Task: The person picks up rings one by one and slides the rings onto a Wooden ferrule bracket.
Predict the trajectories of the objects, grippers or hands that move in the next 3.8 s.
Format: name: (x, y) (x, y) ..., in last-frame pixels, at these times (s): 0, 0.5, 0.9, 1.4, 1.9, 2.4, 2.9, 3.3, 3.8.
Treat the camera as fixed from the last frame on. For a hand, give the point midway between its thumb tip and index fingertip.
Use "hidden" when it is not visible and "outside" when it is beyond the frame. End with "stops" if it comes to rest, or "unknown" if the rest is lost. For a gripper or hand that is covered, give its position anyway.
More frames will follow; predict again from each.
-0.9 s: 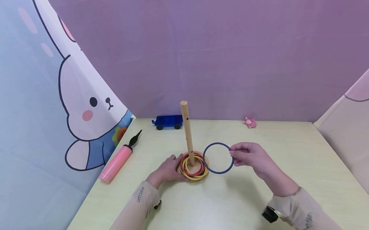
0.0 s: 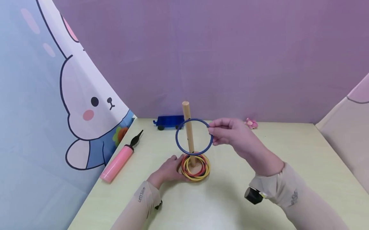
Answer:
blue plastic ring: (194, 137) (190, 120) (191, 114) (192, 121) (194, 140) (194, 156) (195, 161) (196, 163) hidden
right hand: (208, 130) (205, 115) (205, 110) (205, 118) (205, 137) (204, 152) (204, 157) (204, 159) unknown

